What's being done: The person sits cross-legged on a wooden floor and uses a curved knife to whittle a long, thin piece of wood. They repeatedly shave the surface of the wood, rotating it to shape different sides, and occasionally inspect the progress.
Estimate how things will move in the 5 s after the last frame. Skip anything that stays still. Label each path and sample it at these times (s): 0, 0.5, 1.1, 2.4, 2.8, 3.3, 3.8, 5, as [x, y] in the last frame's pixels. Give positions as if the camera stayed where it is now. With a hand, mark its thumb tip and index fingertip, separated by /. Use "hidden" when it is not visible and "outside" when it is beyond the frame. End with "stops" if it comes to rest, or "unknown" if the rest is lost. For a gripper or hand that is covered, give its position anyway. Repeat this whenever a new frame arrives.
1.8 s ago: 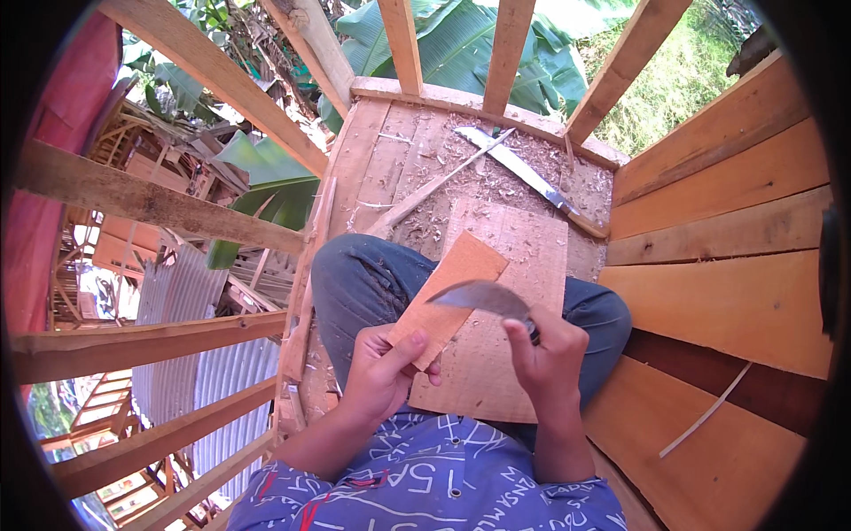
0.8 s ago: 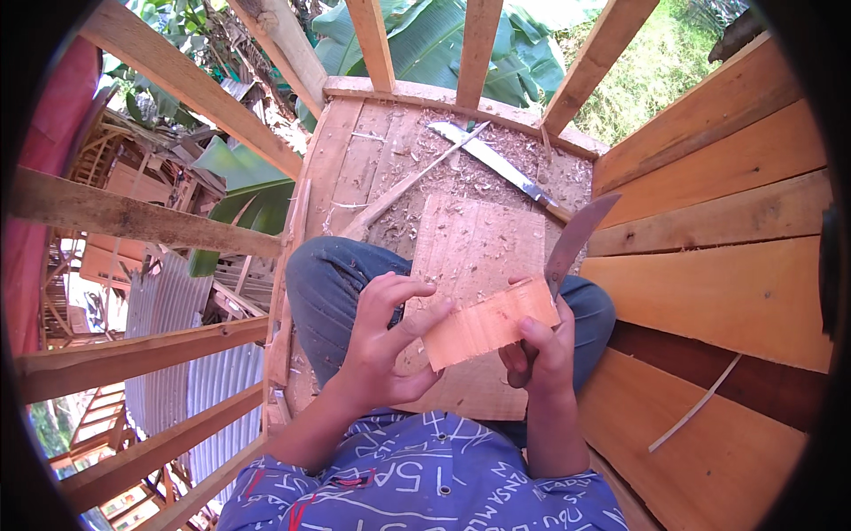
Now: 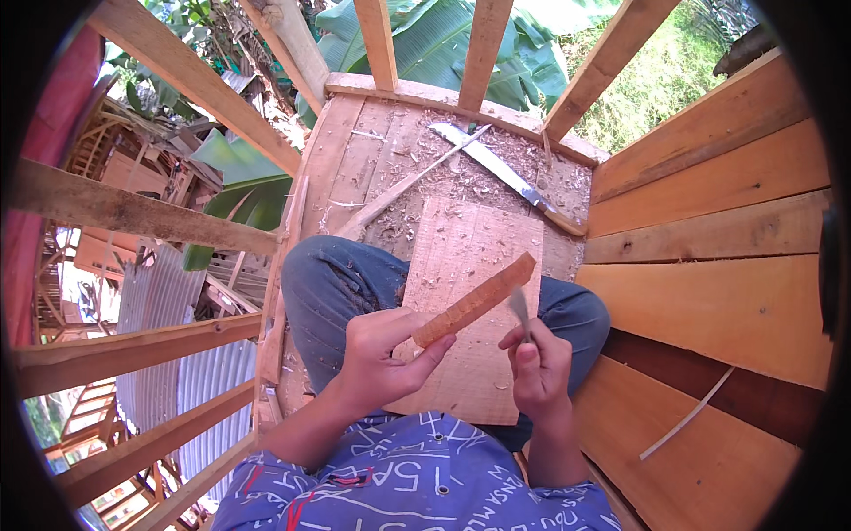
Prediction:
curved knife: [523, 316] [538, 286] [583, 272] [560, 169] [561, 166] [571, 162] [564, 167] [566, 167]
short rectangular wood block: [475, 301] [469, 318] [527, 292] hidden hidden hidden hidden hidden
left hand: [445, 341]/[442, 328] [446, 349]/[444, 337] [462, 345]/[459, 332] [368, 489]/[349, 489] [386, 505]/[373, 508] [373, 494]/[364, 494] [389, 510]/[384, 510] [363, 497]/[346, 498]
right hand: [509, 338]/[515, 346] [553, 307]/[559, 336] [571, 294]/[560, 297] [558, 183]/[559, 197] [570, 179]/[580, 192] [581, 171]/[588, 187] [575, 175]/[592, 191] [578, 187]/[590, 196]

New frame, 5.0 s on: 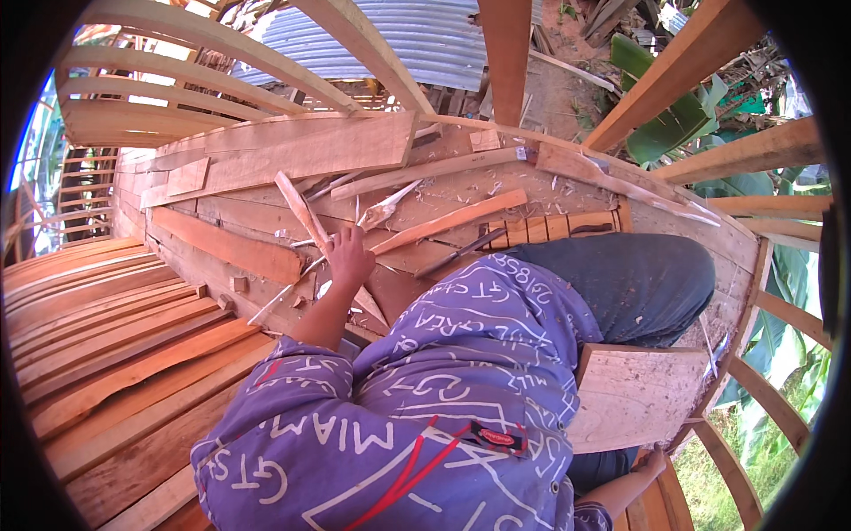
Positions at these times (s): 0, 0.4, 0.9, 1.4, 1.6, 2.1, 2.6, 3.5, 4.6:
curved knife: [677, 434] [676, 435] [681, 428] [681, 428] [694, 438] [682, 486] [656, 498] [664, 495] [662, 352]
long tapered orange wood stick: [447, 222] [443, 224] [459, 213] [458, 206] [440, 188] [607, 194] [616, 263] [614, 272] [643, 323]
left hand: [364, 254]/[357, 232] [341, 262]/[323, 244] [409, 242]/[411, 223] [415, 230]/[411, 233] [400, 216]/[406, 221] [553, 228]/[566, 221] [588, 265]/[602, 257] [591, 274]/[604, 265] [616, 316]/[612, 286]
right hand: [661, 442]/[655, 453] [665, 443]/[656, 456] [664, 437]/[658, 447] [671, 423]/[666, 425] [696, 433]/[677, 436] [653, 523]/[659, 487] [634, 527]/[645, 494] [644, 526]/[657, 489] [657, 365]/[648, 384]

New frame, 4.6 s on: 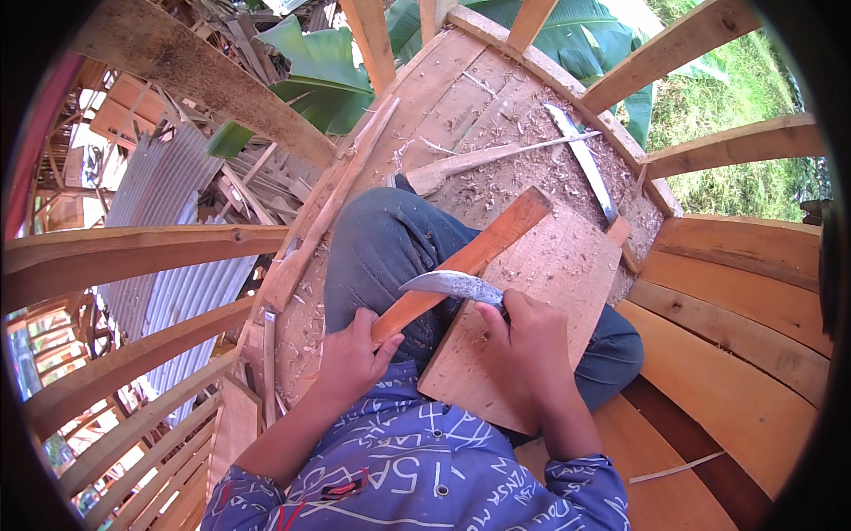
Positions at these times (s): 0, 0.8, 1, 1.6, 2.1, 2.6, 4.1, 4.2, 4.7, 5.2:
curved knife: [473, 288] [611, 255] [633, 229] [613, 209] [654, 252] [657, 270] [660, 336] [655, 329] [662, 326] [673, 314]
long tapered orange wood stick: [455, 269] [445, 259] [449, 253] [430, 245] [405, 226] [490, 209] [496, 252] [482, 269] [496, 294] [508, 297]
wide flat wooden board: [525, 312] [525, 312] [525, 312] [511, 303] [513, 334] [521, 330] [529, 323] stops
left hand: [403, 337]/[375, 326] [402, 330]/[375, 323] [398, 326]/[374, 320] [387, 317]/[367, 316] [382, 322]/[373, 329] [493, 237]/[491, 235] [579, 296]/[574, 274] [583, 307]/[579, 285] [557, 408]/[563, 385] [420, 310]/[426, 281]
right hand: [481, 308]/[508, 318] [597, 279]/[607, 303] [630, 244]/[629, 267] [595, 226]/[602, 239] [624, 263]/[626, 287] [631, 269]/[633, 298] [653, 368]/[636, 347] [649, 361]/[634, 340] [656, 323]/[639, 315] [677, 309]/[654, 309]

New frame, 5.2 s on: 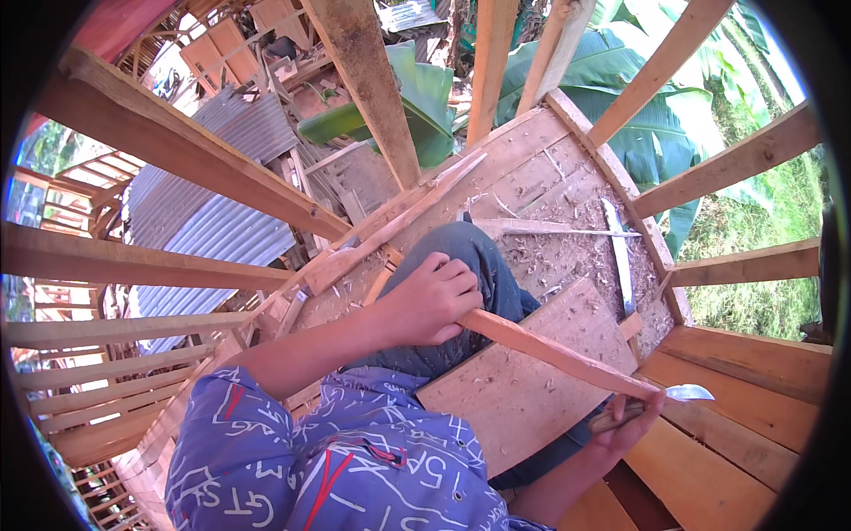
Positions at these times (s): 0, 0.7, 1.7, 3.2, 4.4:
curved knife: [661, 397] [548, 346] [548, 324] [580, 289] [544, 311]
long tapered orange wood stick: [532, 344] [574, 272] [573, 275] [572, 257] [574, 266]
left hand: [456, 331]/[471, 308] [474, 326]/[463, 318] [474, 323]/[474, 313] [490, 317]/[478, 314] [491, 324]/[472, 316]
right hand: [666, 393]/[646, 389] [545, 359]/[548, 377] [550, 336]/[566, 357] [579, 298]/[592, 325] [544, 323]/[560, 345]

